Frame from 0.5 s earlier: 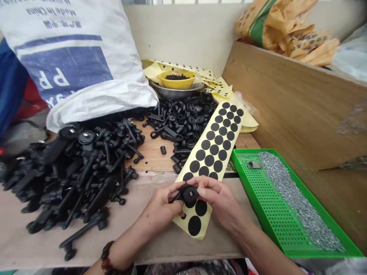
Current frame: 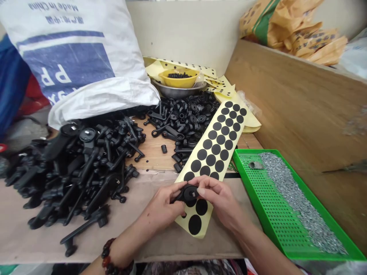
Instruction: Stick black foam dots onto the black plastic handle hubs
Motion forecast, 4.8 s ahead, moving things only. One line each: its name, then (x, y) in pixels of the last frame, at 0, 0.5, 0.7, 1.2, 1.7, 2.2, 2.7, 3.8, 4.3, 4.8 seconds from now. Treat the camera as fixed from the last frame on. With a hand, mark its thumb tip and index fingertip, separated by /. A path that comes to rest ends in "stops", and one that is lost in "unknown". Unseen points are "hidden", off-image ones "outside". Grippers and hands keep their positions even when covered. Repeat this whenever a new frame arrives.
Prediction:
black plastic crank handle: (181, 196) (183, 195) (183, 194) (182, 196) (179, 215) hidden hidden hidden hidden hidden
black plastic crank handle: (84, 227) (84, 227) (84, 227) (84, 227) (84, 227) (84, 227) (84, 227) (84, 227) (117, 231) (166, 220)
black foam dot: (190, 195) (191, 195) (191, 196) (190, 199) (184, 215) hidden hidden hidden hidden hidden
black foam dot: (195, 225) (195, 225) (195, 225) (195, 225) (195, 225) (195, 225) (194, 228) (191, 238) (196, 246) (183, 218)
left hand: (182, 208)/(193, 184) (188, 200)/(194, 184) (190, 195)/(193, 186) (191, 195)/(186, 196) (186, 218)/(184, 213) outside (191, 238)/(196, 231) (183, 256)/(187, 250) (107, 243)/(114, 241) (168, 225)/(167, 231)
right hand: (198, 190)/(203, 197) (198, 191)/(203, 197) (198, 191)/(203, 197) (195, 199)/(199, 206) (186, 218)/(174, 210) (209, 229)/(204, 232) (204, 224)/(197, 231) (199, 239)/(195, 249) (206, 242)/(211, 254) (191, 215)/(197, 220)

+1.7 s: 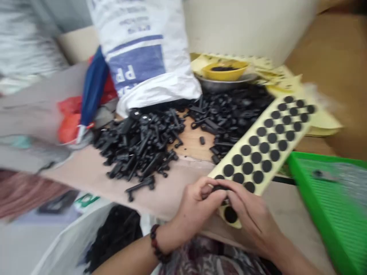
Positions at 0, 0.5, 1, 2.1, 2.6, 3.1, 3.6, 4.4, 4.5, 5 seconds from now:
black plastic crank handle: (140, 186) (140, 186) (140, 186) (140, 186) (159, 192) (202, 193) (204, 190) stops
black foam dot: (231, 215) (231, 215) (227, 210) (224, 216) (230, 223) (221, 193) (214, 193) stops
left hand: (226, 193)/(222, 191) (135, 230)/(137, 218) (224, 216)/(229, 213) (216, 226)/(220, 225) (153, 197)/(157, 198) (205, 197)/(203, 202) (206, 197)/(213, 185) (203, 193)/(211, 182) (202, 194)/(210, 183) (208, 192)/(211, 184)
right hand: (225, 194)/(212, 186) (246, 213)/(240, 215) (240, 209)/(232, 212) (233, 219)/(229, 225) (242, 222)/(247, 233) (233, 190)/(237, 198) (226, 189)/(231, 195) (220, 189)/(227, 194) stops

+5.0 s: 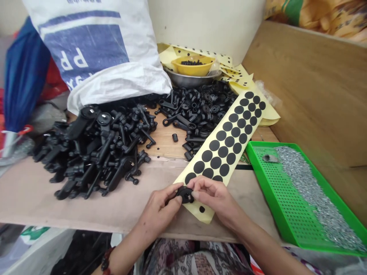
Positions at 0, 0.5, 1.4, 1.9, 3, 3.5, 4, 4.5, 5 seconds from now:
black plastic crank handle: (179, 195) (180, 196) (173, 220) hidden hidden hidden hidden hidden hidden
black foam dot: (187, 196) (187, 199) (178, 220) hidden hidden hidden hidden hidden hidden
black foam dot: (213, 185) (213, 185) (213, 185) (213, 185) (213, 185) (197, 198) (199, 202) (198, 209) (194, 202)
left hand: (181, 198)/(186, 186) (187, 196)/(189, 198) (169, 234)/(177, 215) (142, 258)/(152, 245) (192, 206)/(196, 197) (188, 211)/(195, 205) (134, 180)/(135, 170) (145, 175)/(146, 174) (126, 161)/(125, 157)
right hand: (191, 194)/(198, 198) (190, 199)/(195, 202) (186, 218)/(180, 212) unknown

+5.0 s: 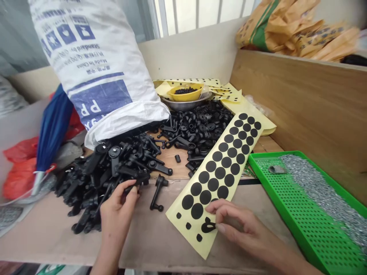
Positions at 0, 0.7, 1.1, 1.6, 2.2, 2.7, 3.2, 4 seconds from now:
black plastic crank handle: (133, 186) (196, 212) (199, 212) (198, 214) (199, 213) (199, 215) (201, 220) hidden
black foam dot: (209, 226) (211, 214) (208, 212) (207, 213) (207, 213) (205, 217) (207, 223) hidden
left hand: (136, 189)/(136, 185) (198, 219)/(199, 201) (199, 223)/(204, 203) (198, 223)/(204, 203) (204, 219)/(207, 206) (204, 216)/(205, 213) (207, 221)/(205, 215) unknown
right hand: (217, 224)/(223, 230) (219, 210)/(225, 216) (217, 209)/(223, 215) (213, 210)/(220, 216) (212, 210)/(219, 217) (212, 218)/(216, 223) (224, 222)/(214, 221) (207, 216)/(201, 221)

